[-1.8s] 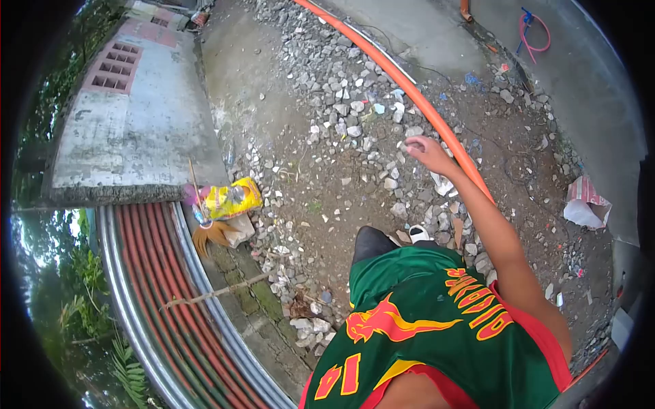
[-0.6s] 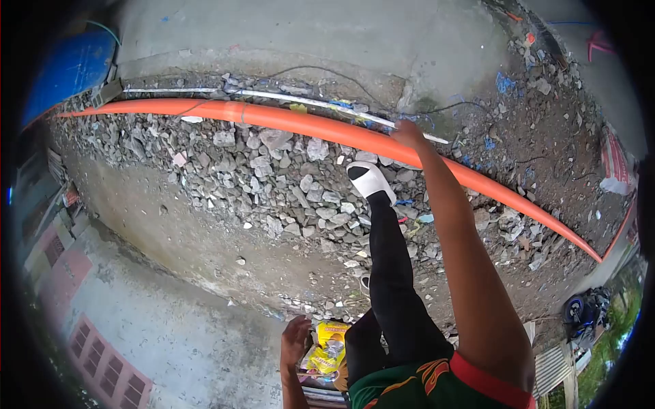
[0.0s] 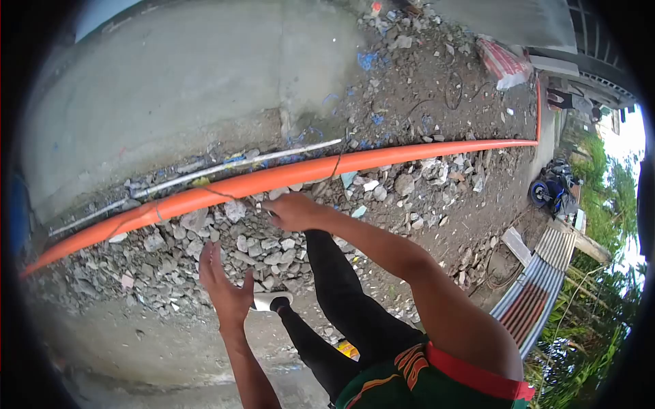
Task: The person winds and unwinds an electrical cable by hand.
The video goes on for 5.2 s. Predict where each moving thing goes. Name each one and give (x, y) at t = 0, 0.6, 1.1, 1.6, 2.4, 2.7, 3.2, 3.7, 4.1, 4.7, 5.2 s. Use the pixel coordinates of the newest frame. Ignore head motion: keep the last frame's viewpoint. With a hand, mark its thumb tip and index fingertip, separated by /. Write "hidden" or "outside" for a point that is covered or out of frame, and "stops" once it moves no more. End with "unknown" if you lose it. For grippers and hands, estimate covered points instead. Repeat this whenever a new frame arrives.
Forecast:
gray twisted electrical cable: (241, 199) outside outside outside hidden outside hidden hidden hidden hidden hidden
left hand: (249, 278)/(225, 251) outside unknown
right hand: (272, 220)/(270, 210) (372, 374)/(372, 375) outside outside unknown

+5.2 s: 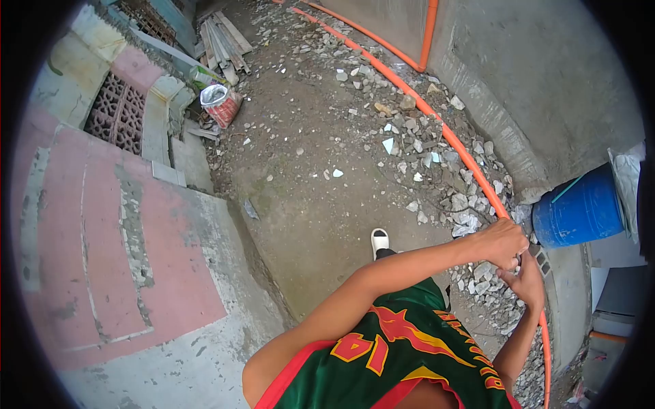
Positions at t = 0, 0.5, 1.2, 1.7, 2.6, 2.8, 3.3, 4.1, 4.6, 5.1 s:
gray twisted electrical cable: (519, 261) (438, 110) (366, 33) outside outside outside outside outside outside outside
left hand: (508, 253)/(505, 247) (392, 99)/(387, 98) (312, 18)/(309, 18) outside outside outside outside outside outside outside
right hand: (519, 267)/(523, 257) (533, 172)/(547, 154) (483, 76)/(489, 86) (367, 3)/outside outside outside outside outside outside outside

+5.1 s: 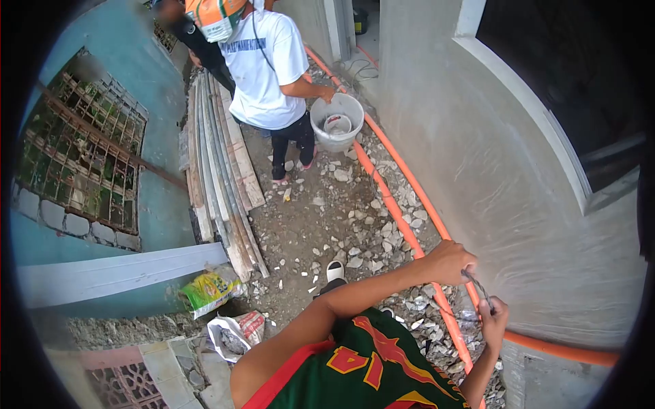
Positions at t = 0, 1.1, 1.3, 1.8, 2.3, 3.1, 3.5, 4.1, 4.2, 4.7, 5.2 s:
gray twisted electrical cable: (479, 288) (409, 134) (402, 118) (375, 84) (364, 61) (357, 37) outside outside outside outside outside
left hand: (465, 277)/(462, 271) (404, 127)/(399, 121) (376, 130)/(371, 129) (334, 80)/(331, 81) (345, 31)/(339, 34) (337, 52)/(338, 53) outside outside outside outside outside
right hand: (481, 303)/(484, 312) (401, 143)/(408, 141) (420, 109)/(424, 118) (500, 108)/(497, 117) (451, 134)/(456, 130) (369, 15)/(370, 18) (357, 17)/(357, 18) (331, 7)/(329, 8) (328, 5)/(327, 6) (338, 38)/(338, 39) outside

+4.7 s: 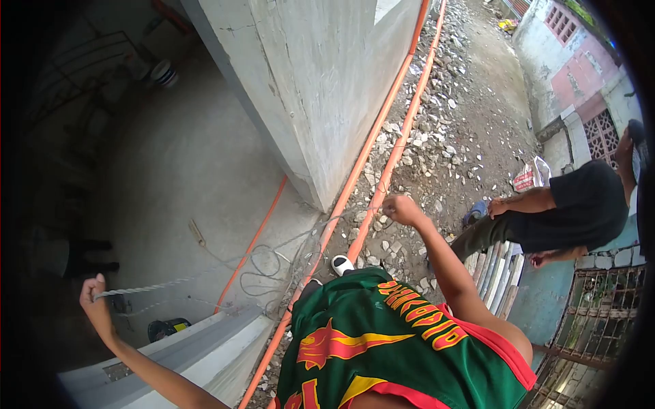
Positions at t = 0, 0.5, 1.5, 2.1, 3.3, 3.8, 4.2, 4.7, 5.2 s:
gray twisted electrical cable: (246, 263) (226, 275) (196, 224) (243, 276) (298, 249) (275, 245) (227, 228) (179, 289) (146, 279)
left hand: (97, 278)/(101, 291) (219, 254)/(212, 256) (60, 255)/(61, 249) (89, 286)/(92, 275) (180, 268)/(184, 275) (130, 247)/(130, 261) (133, 251)/(134, 259) (94, 283)/(96, 285) (61, 268)/(63, 270)
right hand: (387, 212)/(388, 210) (239, 291)/(243, 281) (377, 234)/(388, 234) (372, 242)/(379, 232) (419, 223)/(428, 227) (463, 196)/(465, 201) (536, 159)/(538, 144) (508, 195)/(509, 198) (397, 224)/(400, 228)

